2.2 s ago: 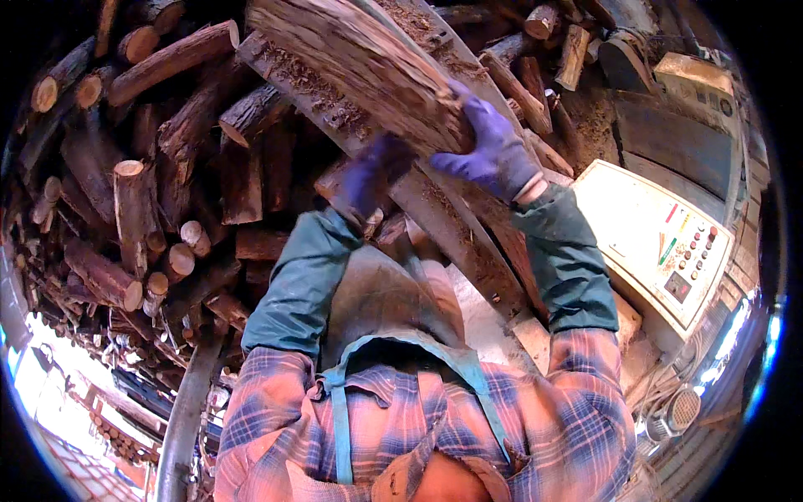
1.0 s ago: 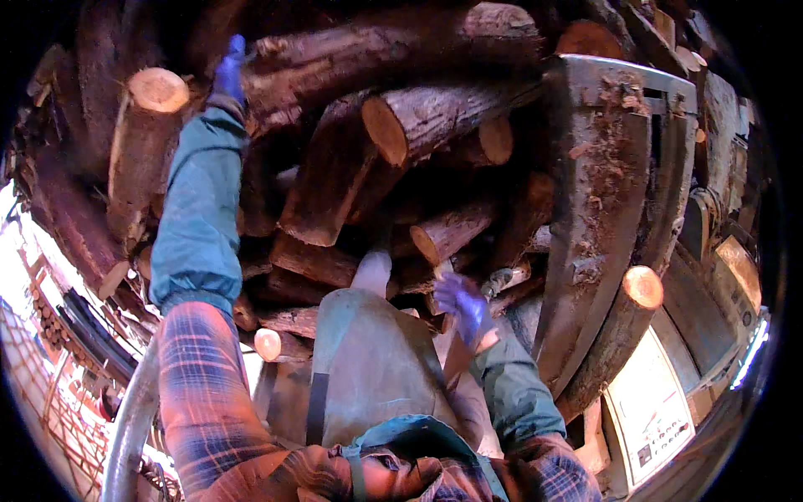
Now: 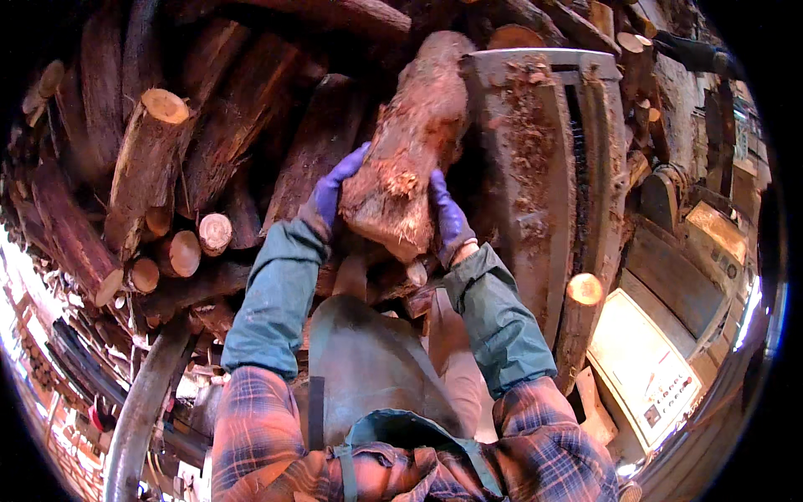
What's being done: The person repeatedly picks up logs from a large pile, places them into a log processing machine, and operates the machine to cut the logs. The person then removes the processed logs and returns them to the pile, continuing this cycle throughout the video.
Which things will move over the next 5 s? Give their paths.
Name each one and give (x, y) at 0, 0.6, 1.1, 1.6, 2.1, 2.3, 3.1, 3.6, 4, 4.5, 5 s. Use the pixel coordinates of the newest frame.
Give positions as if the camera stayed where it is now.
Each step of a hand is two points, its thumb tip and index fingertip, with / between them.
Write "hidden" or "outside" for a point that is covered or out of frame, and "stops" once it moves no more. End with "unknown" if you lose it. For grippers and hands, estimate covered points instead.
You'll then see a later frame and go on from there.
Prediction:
thick knotty log: (408, 144) (488, 444) (696, 369) (698, 217) hidden hidden hidden hidden hidden hidden hidden
slim reddish-brown log: (339, 13) (339, 13) (339, 13) (339, 13) (339, 13) (226, 17) (163, 37) (298, 86) (413, 171) (599, 381) (575, 375)
log with partly peeled tan bark: (144, 169) (144, 169) (144, 169) (144, 169) (162, 155) (151, 181) (155, 176) (142, 176) stops
left hand: (357, 159)/(383, 151) (326, 419)/(336, 368) (683, 477)/(707, 422) (289, 198)/(279, 180) (150, 118)/(143, 119) (164, 120)/(153, 130) (169, 111)/(159, 123) (304, 101)/(308, 95) (338, 174)/(367, 178) (472, 411)/(460, 361) (496, 390)/(492, 371)
right hand: (435, 175)/(403, 180) (437, 410)/(390, 368) (663, 377)/(652, 355) (592, 243)/(562, 231) outside (275, 10)/(291, 8) (193, 40)/(196, 32) (331, 105)/(373, 70) (358, 220)/(382, 192) (531, 325)/(508, 303) (544, 384)/(567, 371)

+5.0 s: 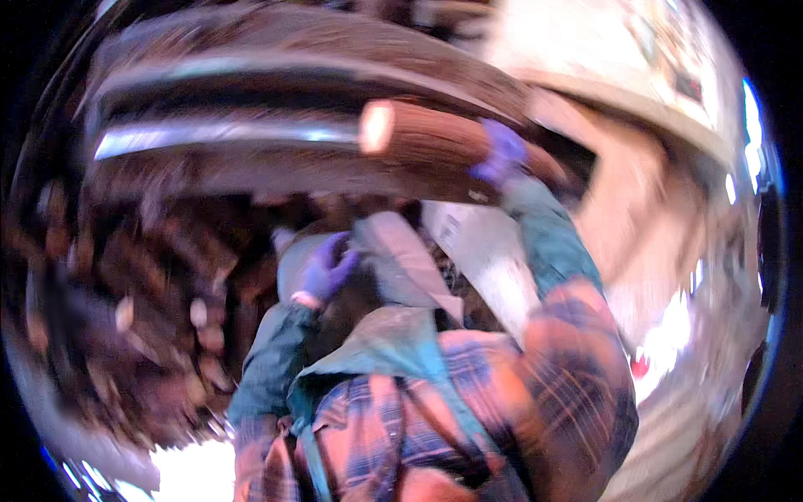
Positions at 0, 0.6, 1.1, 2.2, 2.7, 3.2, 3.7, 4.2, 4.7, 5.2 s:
slim reddish-brown log: (439, 141) (291, 234) (291, 234) (291, 234) hidden hidden hidden hidden hidden hidden
log with partly peeled tan bark: (153, 360) (153, 360) (152, 350) (208, 182) (374, 114) hidden hidden hidden hidden (536, 154)
furrowed log with a knobby end: (66, 322) (66, 322) (66, 322) (66, 322) (66, 322) (66, 322) (76, 307) (105, 318) (109, 302) (177, 333)
left hand: (356, 255)/(347, 238) (182, 333)/(183, 328) (168, 370)/(176, 357) (292, 216)/(284, 200) (306, 232)/(305, 218) (125, 332)/(116, 348) (125, 327)/(110, 344) (117, 305)/(114, 318) (119, 285)/(114, 298) (215, 332)/(226, 310)
right hand: (465, 166)/(476, 125) (216, 279)/(214, 260) (119, 335)/(130, 331) (222, 211)/(218, 152) (364, 102)/(364, 82) (101, 274)/(90, 249) (83, 278)/(71, 257) (163, 320)/(166, 303) (172, 274)/(177, 263) (176, 292)/(191, 306)

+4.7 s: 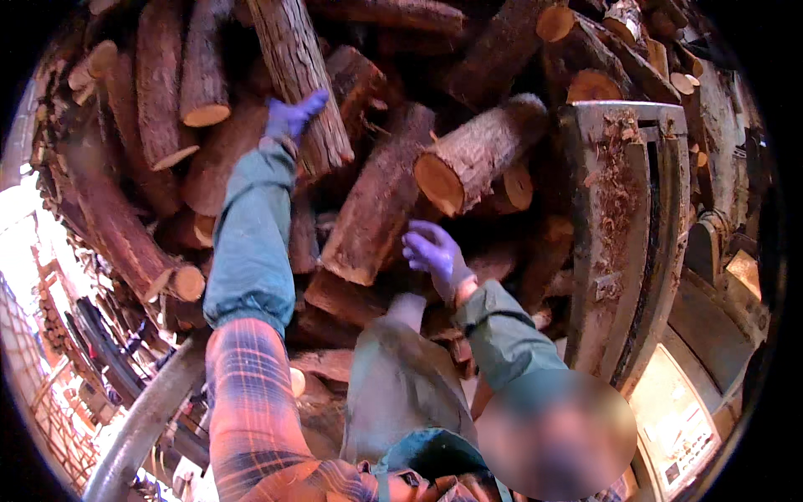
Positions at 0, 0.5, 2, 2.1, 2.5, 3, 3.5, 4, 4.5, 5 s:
furrowed log with a knobby end: (301, 82) (418, 349) (636, 447) (635, 445) (635, 443) (634, 451) (649, 451) (625, 441) stops
grey-brown barked log: (205, 63) (205, 63) (205, 63) (205, 63) (205, 63) (205, 63) (205, 63) (205, 63) (205, 63) (213, 39)
left hand: (324, 97)/(281, 81) (402, 378)/(412, 358) (614, 429)/(627, 410) (605, 423)/(622, 408) (603, 400)/(623, 390) (604, 410)/(623, 403) (612, 415)/(630, 408) (397, 357)/(390, 343) (265, 286)/(256, 266) (197, 108)/(226, 114)
right hand: (411, 234)/(410, 225) (417, 273)/(380, 291) (600, 426)/(600, 418) (596, 423)/(595, 416) (614, 427)/(614, 419) (670, 465)/(672, 445) (666, 431)/(660, 420) (564, 365)/(551, 356) (447, 126)/(426, 130) (202, 56)/(242, 46)

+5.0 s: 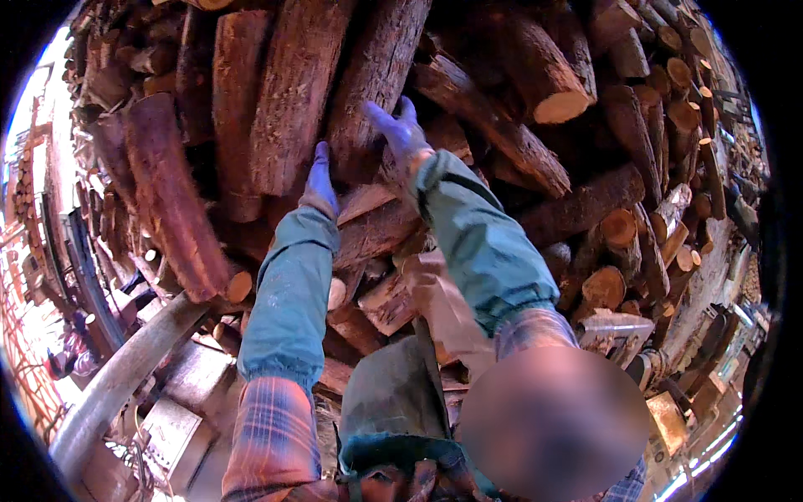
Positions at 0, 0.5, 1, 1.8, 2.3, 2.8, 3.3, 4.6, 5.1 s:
grey-brown barked log: (376, 82) (400, 199) outside (509, 462) (509, 462) (506, 464) (508, 462) hidden hidden
stout brown log: (355, 329) (355, 329) (355, 329) (355, 329) (355, 329) (355, 329) (355, 329) (345, 330) (380, 395)
left hand: (320, 141)/(336, 148) (335, 156)/(371, 168) outside/(547, 473) (465, 433)/(467, 419) (448, 374)/(448, 357) (339, 369)/(338, 364) (344, 391)/(343, 385) (314, 323)/(315, 315) (363, 397)/(371, 387)
right hand: (364, 104)/(393, 99) (406, 193)/(377, 183) outside/(643, 447) (491, 462)/(515, 471) (494, 468)/(513, 468) (518, 460)/(525, 459) (514, 461)/(522, 460) (360, 319)/(363, 319) (387, 378)/(378, 371)

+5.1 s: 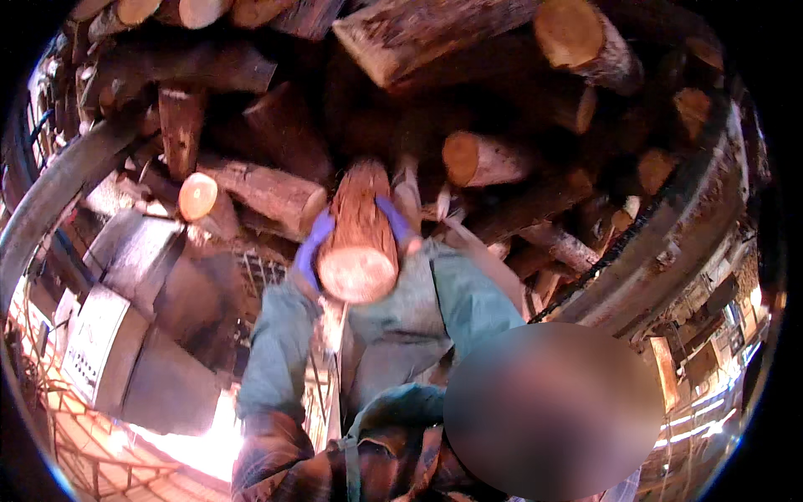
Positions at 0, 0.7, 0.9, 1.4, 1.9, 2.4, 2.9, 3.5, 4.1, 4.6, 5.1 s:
stout brown log: (360, 232) (606, 413) (664, 451) (567, 421) (548, 391) hidden hidden hidden (600, 491) hidden hidden
thick red log: hidden hidden hidden hidden hidden hidden hidden (133, 84) (517, 164) (626, 392) (557, 359)
left hand: (325, 225)/(342, 210) (454, 271)/(474, 195) (659, 364)/(671, 298) (487, 411)/(485, 401) (512, 374)/(511, 353) (195, 105)/(177, 82) unknown
right hand: (372, 210)/(357, 204) (571, 421)/(581, 302) (661, 419)/(680, 368) (523, 392)/(551, 387) (525, 390)/(548, 382) (510, 312)/(522, 270) unknown

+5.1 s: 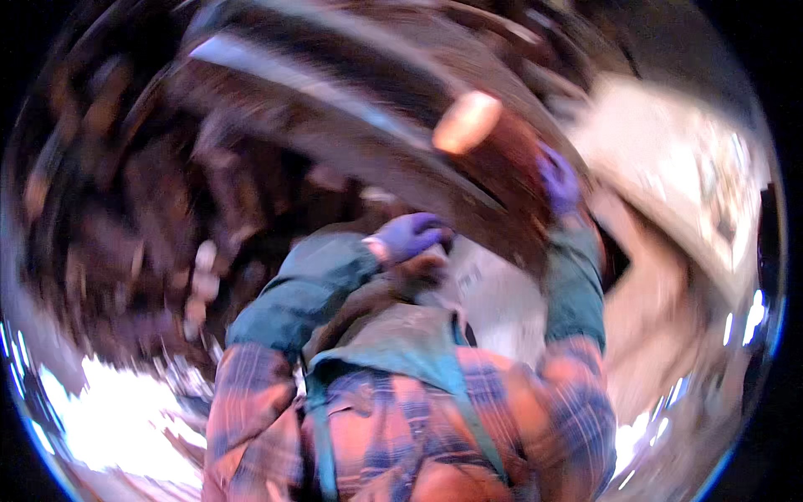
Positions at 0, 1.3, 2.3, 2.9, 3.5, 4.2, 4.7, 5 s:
thick red log: (502, 157) hidden (578, 225) stops
smooth reddish-brown log: hidden (130, 279) (201, 279) (247, 276) (506, 174) (489, 166) (529, 181) (563, 204)
left hand: (442, 239)/(447, 229) (139, 273)/(141, 267) (209, 271)/(215, 252) (254, 271)/(263, 246) (472, 187)/(484, 171) (457, 109)/(456, 102) (489, 123)/(501, 115) (568, 198)/(581, 186)
right hand: (541, 161)/(539, 146) (173, 210)/(182, 210) (233, 299)/(241, 270) (273, 265)/(254, 201) (501, 185)/(516, 165) (547, 170)/(544, 171) (553, 175)/(551, 180) (574, 209)/(571, 207)

